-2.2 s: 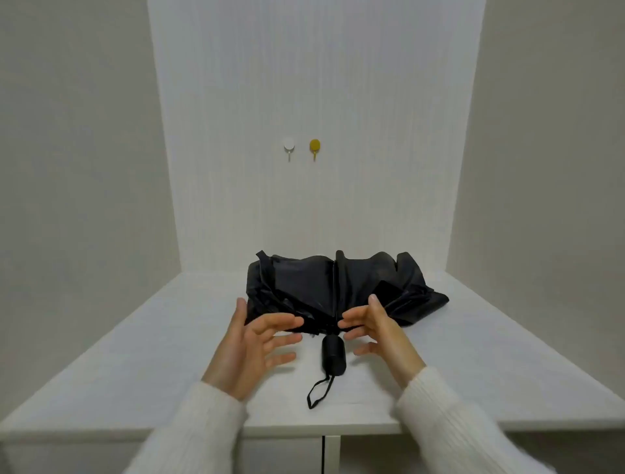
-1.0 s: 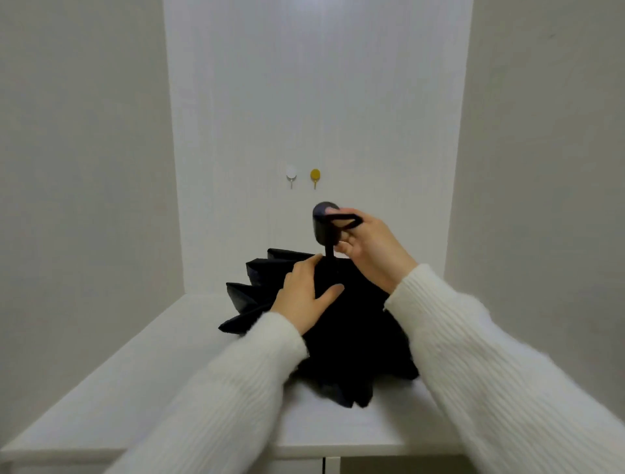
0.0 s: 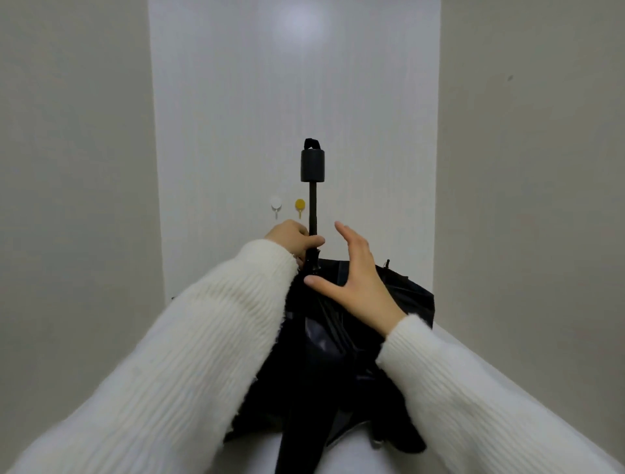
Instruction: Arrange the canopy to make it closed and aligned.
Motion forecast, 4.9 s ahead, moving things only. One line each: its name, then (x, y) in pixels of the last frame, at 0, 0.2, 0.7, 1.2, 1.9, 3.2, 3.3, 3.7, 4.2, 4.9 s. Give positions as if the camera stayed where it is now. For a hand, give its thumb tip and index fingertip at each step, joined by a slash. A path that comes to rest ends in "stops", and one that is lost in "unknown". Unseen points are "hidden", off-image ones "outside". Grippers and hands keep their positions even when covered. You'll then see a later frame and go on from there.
black folding umbrella: (320, 327) (316, 323) (311, 330) (326, 326) (337, 334) (332, 336) (333, 337) (329, 338) (339, 336) (324, 325)
left hand: (324, 239)/(311, 251) (332, 238)/(321, 256) (267, 258)/(255, 245) (258, 273)/(248, 258) (305, 276)/(327, 263) (298, 259)/(277, 228) (289, 237)/(271, 226) (333, 254)/(327, 232) (328, 249)/(325, 257) (318, 251)/(320, 240)
right hand: (303, 277)/(334, 220) (298, 263)/(318, 222) (310, 253)/(313, 242) (329, 251)/(325, 242) (341, 261)/(327, 237) (321, 270)/(316, 261) (322, 267)/(314, 258) (310, 274)/(306, 244) (397, 252)/(409, 227) (332, 246)/(324, 247)

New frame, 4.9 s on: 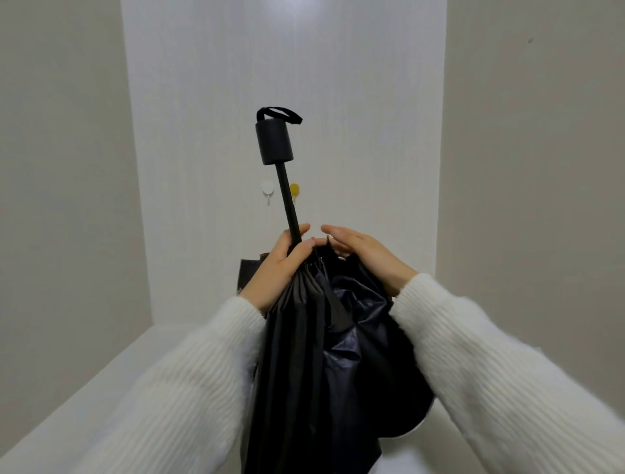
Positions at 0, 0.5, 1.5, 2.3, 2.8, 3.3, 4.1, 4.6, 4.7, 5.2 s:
black folding umbrella: (320, 323) (320, 328) (328, 334) (337, 330) (340, 332) (340, 333) (339, 335) (333, 337) (332, 336) (343, 336)
left hand: (312, 240)/(315, 226) (311, 233)/(338, 242) (334, 245)/(331, 249) (313, 243)/(311, 242) (320, 258)/(316, 258) (325, 253)/(320, 260) (299, 304)/(289, 268) (271, 254)/(271, 261) (282, 259)/(273, 267) (284, 283)/(292, 251)
right hand: (328, 234)/(319, 235) (304, 260)/(312, 225) (325, 270)/(327, 264) (329, 227)/(315, 237) (329, 253)/(315, 233) (319, 253)/(314, 231) (325, 241)/(321, 241) (324, 243)/(319, 245) (322, 244)/(318, 244) (326, 248)/(329, 249)

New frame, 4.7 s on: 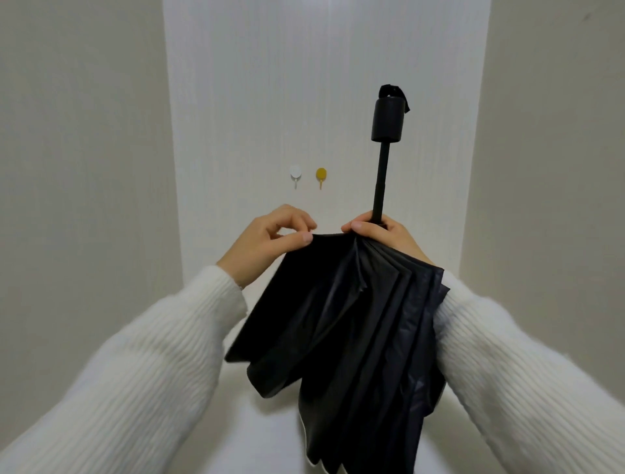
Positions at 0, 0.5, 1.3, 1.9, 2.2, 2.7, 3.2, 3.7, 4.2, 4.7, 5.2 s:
black folding umbrella: (359, 313) (370, 314) (369, 314) (378, 318) (378, 319) (375, 321) (363, 317) (364, 317) (354, 316) (350, 318) (349, 319)
left hand: (316, 237)/(307, 244) (315, 261)/(323, 231) (316, 270)/(313, 266) (280, 310)/(284, 284) (270, 315)/(278, 325) (209, 288)/(213, 297) (267, 235)/(296, 224) (304, 250)/(312, 244) (276, 234)/(283, 237) (318, 260)/(316, 255) (263, 237)/(276, 245)
right hand: (352, 226)/(348, 226) (357, 229)/(359, 230) (357, 232)/(359, 234) (375, 233)/(376, 234) (373, 230)/(363, 220) (373, 226)/(373, 230) (351, 226)/(351, 230) (355, 230)/(349, 228) (347, 233)/(335, 228) (338, 229)/(333, 228) (341, 234)/(338, 232)

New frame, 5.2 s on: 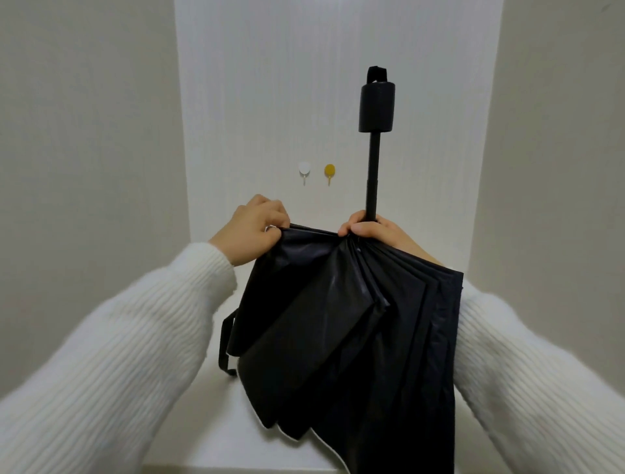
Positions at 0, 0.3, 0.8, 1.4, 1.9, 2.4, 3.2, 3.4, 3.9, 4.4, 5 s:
left hand: (275, 232)/(287, 240) (322, 235)/(337, 241) (352, 280)/(335, 267) (312, 260)/(300, 250) (314, 242)/(330, 223) (315, 273)/(339, 282) (290, 232)/(297, 225) (350, 240)/(354, 239) (332, 254)/(315, 242) (286, 232)/(291, 225) (302, 234)/(317, 220)

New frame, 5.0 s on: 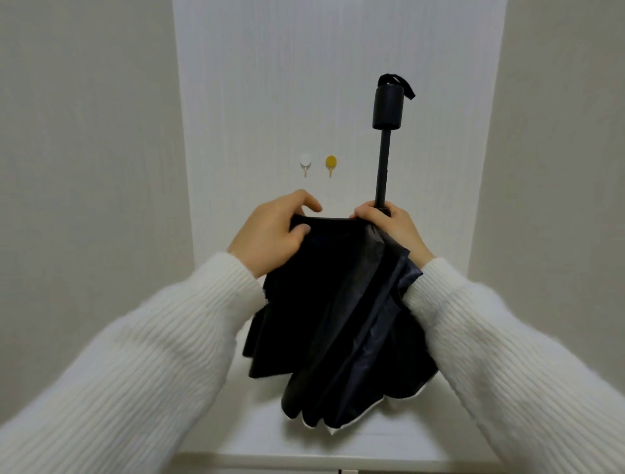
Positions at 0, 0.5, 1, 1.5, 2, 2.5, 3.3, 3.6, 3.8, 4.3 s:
black folding umbrella: (353, 295) (353, 294) (351, 292) (343, 288) (341, 288) (345, 289) (355, 285) (354, 285) (353, 287) (363, 291)
left hand: (304, 225)/(319, 211) (356, 236)/(351, 210) (303, 237)/(297, 233) (322, 218)/(317, 215) (277, 218)/(288, 214) (324, 234)/(314, 234) (281, 293)/(274, 305) (273, 278)/(276, 271) (313, 226)/(321, 223) (356, 265)/(338, 262)
right hand: (356, 208)/(356, 209) (355, 209)/(355, 207) (350, 201)/(358, 210) (346, 216)/(341, 209) (335, 211)/(340, 196) (340, 200)/(351, 211) (353, 197)/(359, 206) (360, 187)/(357, 210) (358, 195)/(352, 209) (344, 203)/(346, 211)

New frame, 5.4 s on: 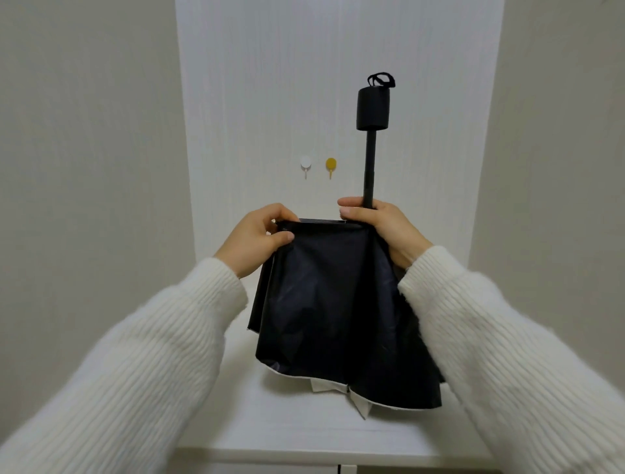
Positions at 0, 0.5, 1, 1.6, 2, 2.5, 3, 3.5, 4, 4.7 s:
black folding umbrella: (350, 288) (359, 288) (353, 290) (355, 290) (353, 287) (355, 286) (359, 290) (359, 297) (351, 294) (350, 292)
left hand: (291, 233)/(300, 225) (271, 323)/(273, 320) (262, 333)/(255, 335) (256, 339)/(256, 321) (254, 330)/(253, 330) (259, 337)/(263, 318) (343, 288)/(353, 270) (380, 267)/(356, 231) (301, 223)/(304, 240) (328, 265)/(328, 236)
right hand: (341, 209)/(337, 204) (363, 193)/(363, 208) (351, 195)/(348, 210) (355, 199)/(355, 208) (355, 199)/(354, 207) (357, 197)/(358, 208) (343, 195)/(349, 208) (347, 207)/(352, 219) (344, 205)/(346, 212) (339, 199)/(341, 210)

